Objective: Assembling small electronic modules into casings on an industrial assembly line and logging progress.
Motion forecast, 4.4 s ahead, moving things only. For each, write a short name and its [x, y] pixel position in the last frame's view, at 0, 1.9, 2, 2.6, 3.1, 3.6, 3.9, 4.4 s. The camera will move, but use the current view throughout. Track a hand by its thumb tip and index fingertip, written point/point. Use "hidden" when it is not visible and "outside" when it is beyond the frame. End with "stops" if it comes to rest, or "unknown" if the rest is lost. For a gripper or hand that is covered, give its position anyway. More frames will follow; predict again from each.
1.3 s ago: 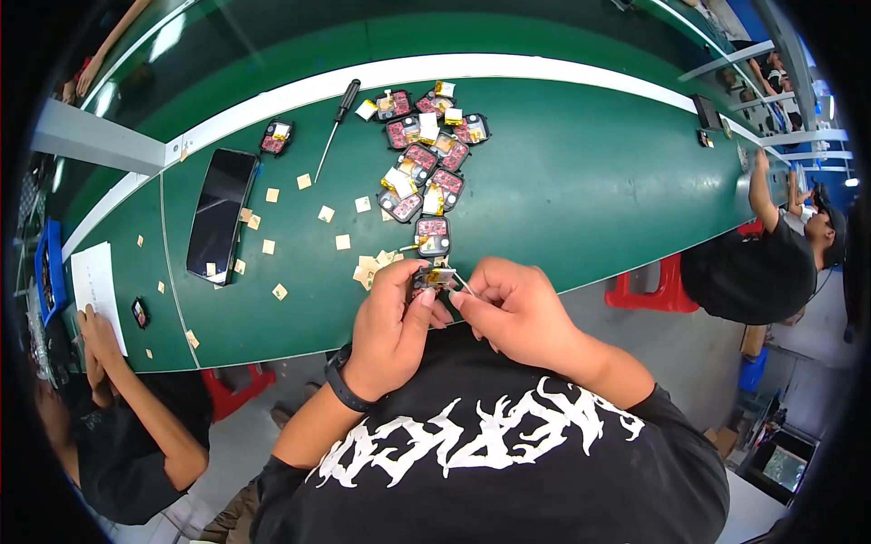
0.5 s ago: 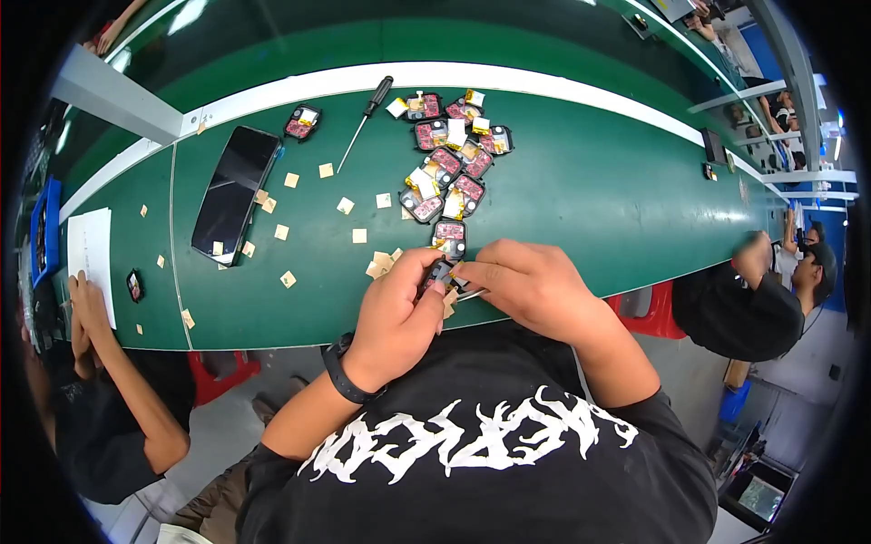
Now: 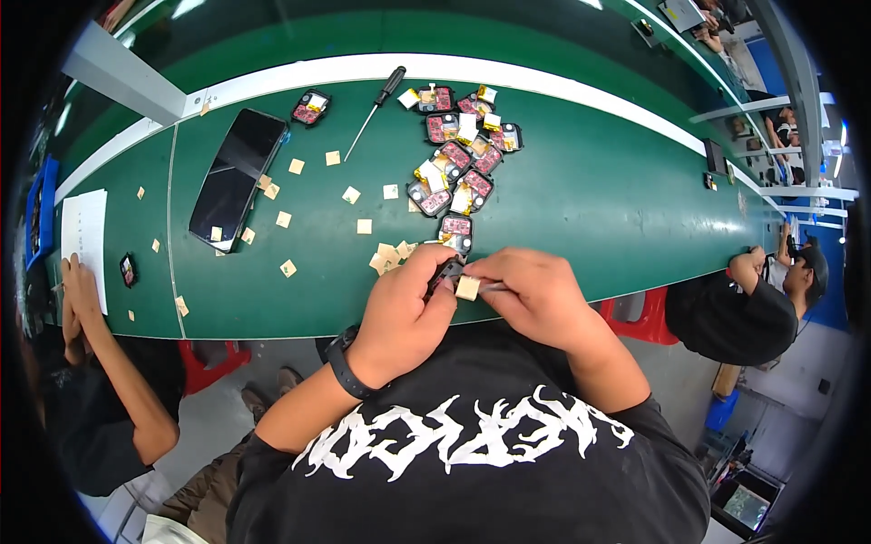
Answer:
black module casing with red board and battery: [448, 273] [297, 297] [305, 302] [359, 310] [152, 271] [142, 272] stops
black module casing with red board and battery: [456, 233] [456, 233] [456, 233] [456, 233] [456, 233] [464, 236] [447, 307] [384, 273]
metal tweezers: [493, 287] hidden hidden [517, 348] [493, 262] [461, 252] [477, 319] [485, 273]
left hand: [446, 285]/[453, 262] [289, 321]/[291, 251] [295, 325]/[298, 250] [352, 335]/[352, 259] [150, 271]/[150, 271] [247, 251]/[232, 230] [418, 298]/[430, 255] [384, 279]/[392, 238]
right hand: [477, 294]/[471, 276] [547, 310]/[541, 298] [530, 318]/[527, 306] [480, 361]/[480, 344] [466, 282]/[490, 232] [453, 258]/[485, 219] [453, 319]/[448, 261] [456, 276]/[478, 289]

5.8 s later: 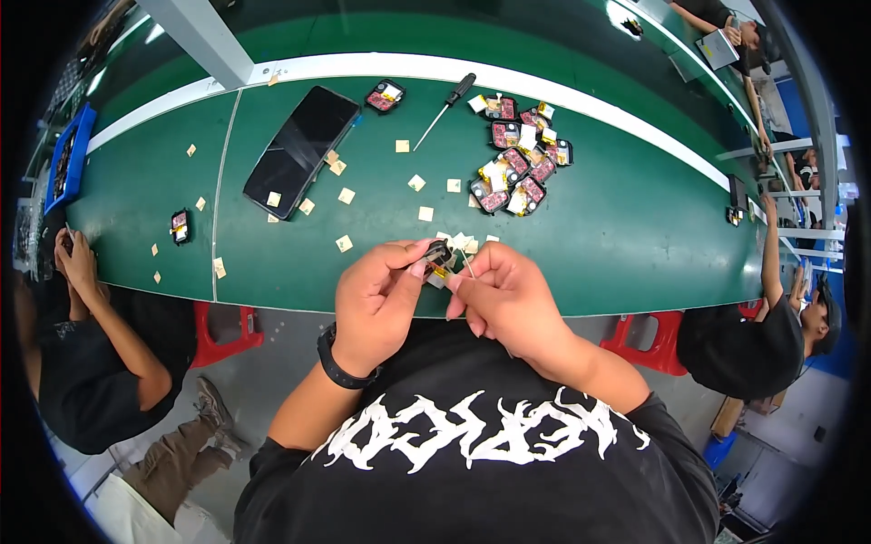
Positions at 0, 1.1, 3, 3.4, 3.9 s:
black module casing with red board and battery: [438, 258] [355, 363] [530, 222] [530, 229] [540, 245]
metal tweezers: [468, 268] [409, 349] [521, 230] [520, 237] [521, 248]
left hand: [419, 267]/[426, 248] [373, 327]/[370, 301] [488, 250]/[493, 224] [495, 257]/[499, 234] [487, 289]/[501, 250]
right hand: [452, 280]/[465, 285] [407, 352]/[403, 339] [501, 253]/[501, 247] [501, 257]/[503, 254] [509, 271]/[524, 280]

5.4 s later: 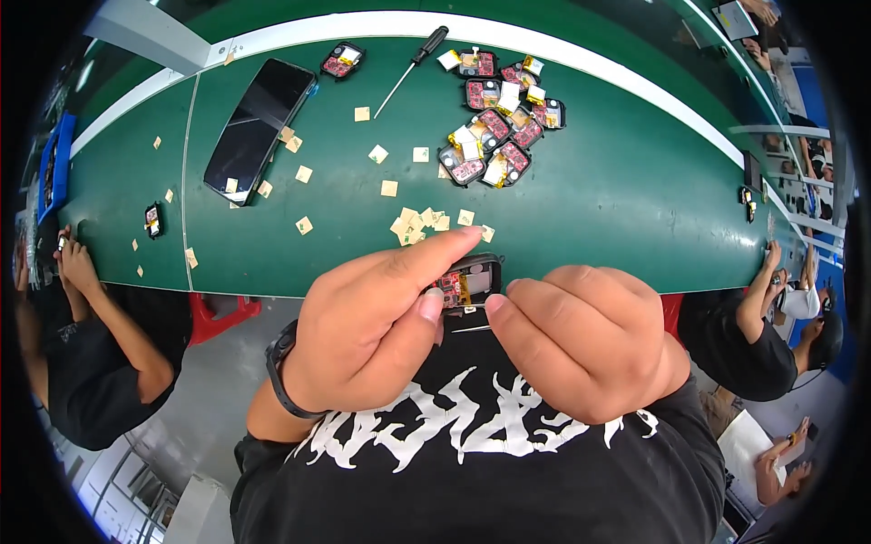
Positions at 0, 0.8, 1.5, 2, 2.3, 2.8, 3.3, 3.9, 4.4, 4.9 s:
black module casing with red board and battery: [467, 283] [467, 291] [464, 289] [413, 252] [287, 238] [152, 228] [139, 247] stops
black module casing with red board and battery: [461, 163] [461, 163] [461, 163] [461, 163] [461, 163] [461, 163] [461, 163] [444, 164] [438, 208] [441, 207]
metal tweezers: [475, 328] [469, 328] [464, 326] [571, 279] [529, 264] [687, 477] [736, 387] [566, 236] [499, 228] [484, 197]
left hand: [429, 297]/[466, 230] [424, 301]/[467, 242] [427, 293]/[467, 253] [402, 265]/[413, 233] [281, 246]/[280, 214] [151, 228]/[151, 218] [200, 190]/[179, 188] [441, 188]/[433, 145] [433, 228]/[427, 189] [432, 219]/[429, 187]
right hand: [525, 319]/[516, 297] [518, 326]/[509, 301] [516, 331]/[505, 314] [543, 276]/[555, 268] [498, 270]/[507, 259] outside [736, 538]/[717, 510] [566, 239]/[555, 240] [501, 236]/[507, 223] [464, 222]/[485, 217]

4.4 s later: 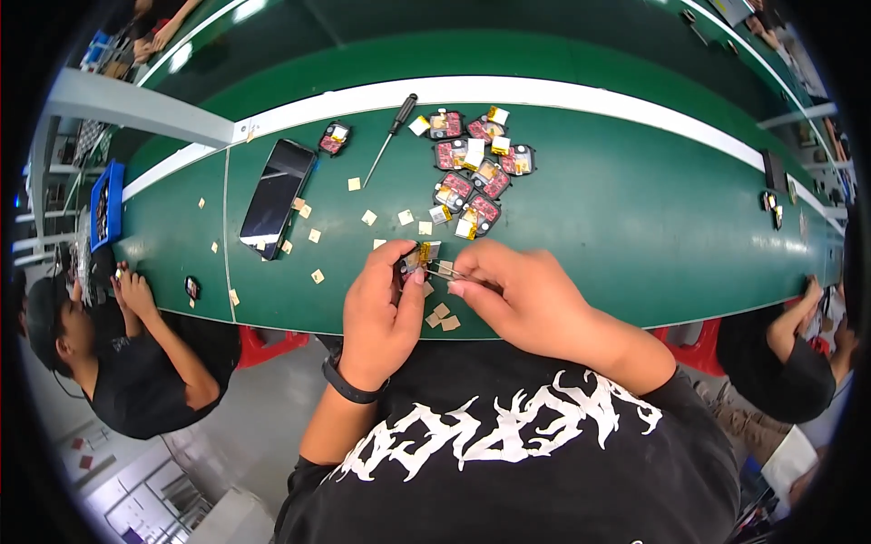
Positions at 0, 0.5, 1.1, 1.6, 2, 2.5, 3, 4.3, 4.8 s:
black module casing with red board and battery: [412, 262] [409, 263] [410, 265] [413, 273] [416, 281] [419, 278] [427, 285] [410, 291] [416, 299]
metal tweezers: [460, 277] [450, 250] [452, 257] [475, 263] [463, 277] [473, 278] [469, 284] [451, 309] [434, 328]
left hand: [415, 278]/[406, 246] [411, 271]/[403, 246] [412, 273]/[406, 249] [419, 280]/[416, 252] [424, 285]/[427, 259] [414, 285]/[427, 251] [421, 296]/[432, 257] [399, 292]/[415, 260] [405, 292]/[424, 273]
right hand: [462, 284]/[468, 272] [433, 274]/[452, 267] [437, 276]/[460, 270] [436, 294]/[442, 274] [445, 289]/[446, 277] [444, 290]/[447, 285] [440, 292]/[440, 291] [436, 318]/[432, 296] [443, 328]/[429, 316]

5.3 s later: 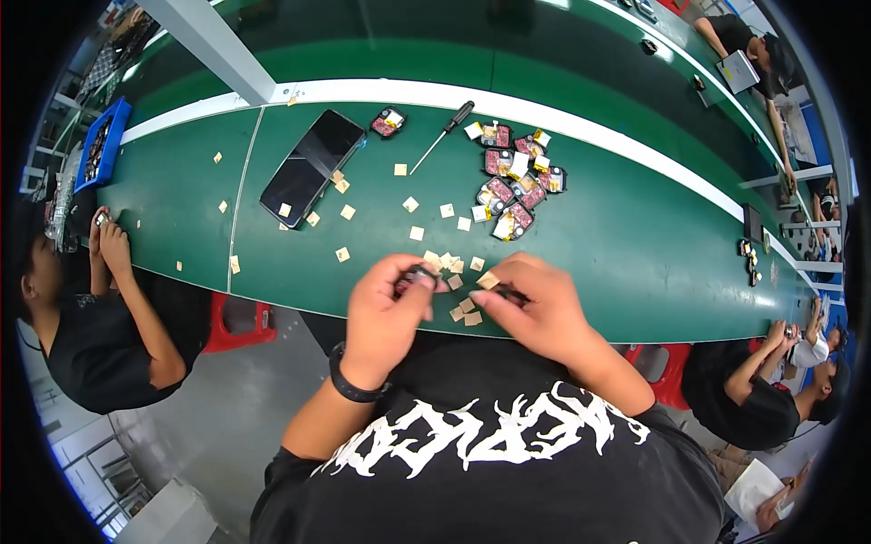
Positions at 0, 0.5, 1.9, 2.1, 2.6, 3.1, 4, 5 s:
black module casing with red board and battery: [416, 280] [209, 223] hidden hidden hidden hidden hidden hidden
black module casing with red board and battery: [513, 222] [509, 224] [456, 265] [461, 267] [463, 267] [465, 269] [461, 276] [453, 279]
metal tweezers: [508, 292] [532, 227] hidden [498, 267] [507, 280] [493, 279] [485, 288] [502, 285]
left hand: [424, 278]/[428, 267] [216, 220]/[215, 213] [448, 275]/[451, 250] [450, 274]/[445, 242] [452, 274]/[450, 249] [454, 282]/[450, 263] [445, 281]/[446, 268] [449, 286]/[446, 274]
right hand: [482, 298]/[491, 282] [503, 244]/[532, 216] [517, 252]/[526, 262] [504, 271]/[502, 262] [489, 283]/[490, 274] [476, 286]/[488, 288] [481, 298]/[474, 265] [475, 290]/[473, 280]

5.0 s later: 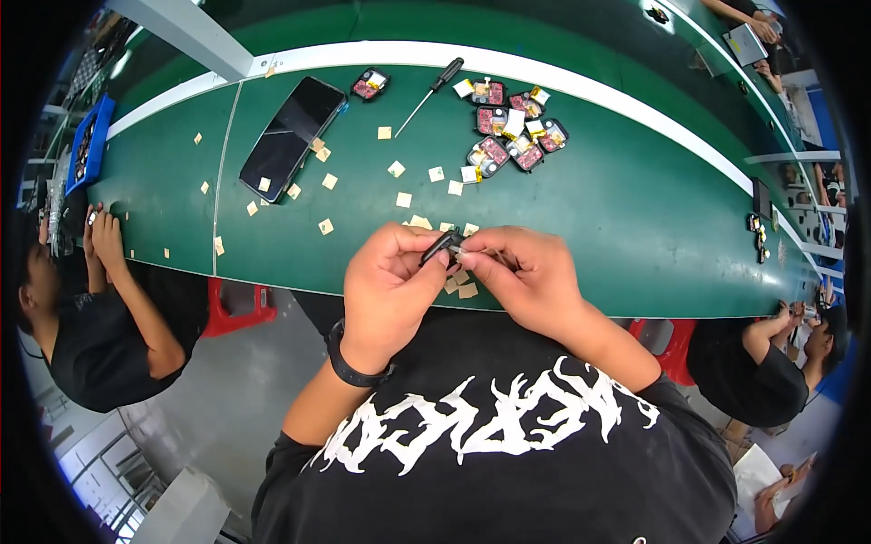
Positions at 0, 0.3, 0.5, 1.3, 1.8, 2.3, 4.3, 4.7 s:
black module casing with red board and battery: [444, 249] [441, 242] [441, 250] [431, 241] [428, 239] [425, 258] [148, 193] [148, 193]
black module casing with red board and battery: [487, 156] [487, 156] [487, 156] [487, 156] [487, 156] [487, 156] [410, 234] [415, 235]
metal tweezers: [498, 254] [495, 251] [493, 241] [480, 226] [491, 231] [488, 250] [477, 207] [489, 241]
left hand: [440, 256]/[436, 243] [441, 258]/[439, 240] [435, 262]/[435, 243] [423, 257]/[419, 240] [426, 257]/[428, 222] [428, 274]/[431, 244] [428, 244]/[426, 211] [425, 257]/[438, 253]
right hand: [469, 261]/[466, 249] [463, 251]/[460, 244] [462, 249]/[468, 244] [437, 242]/[454, 235] [456, 240]/[459, 248] [455, 258]/[458, 263] [451, 233]/[451, 212] [483, 249]/[472, 243]

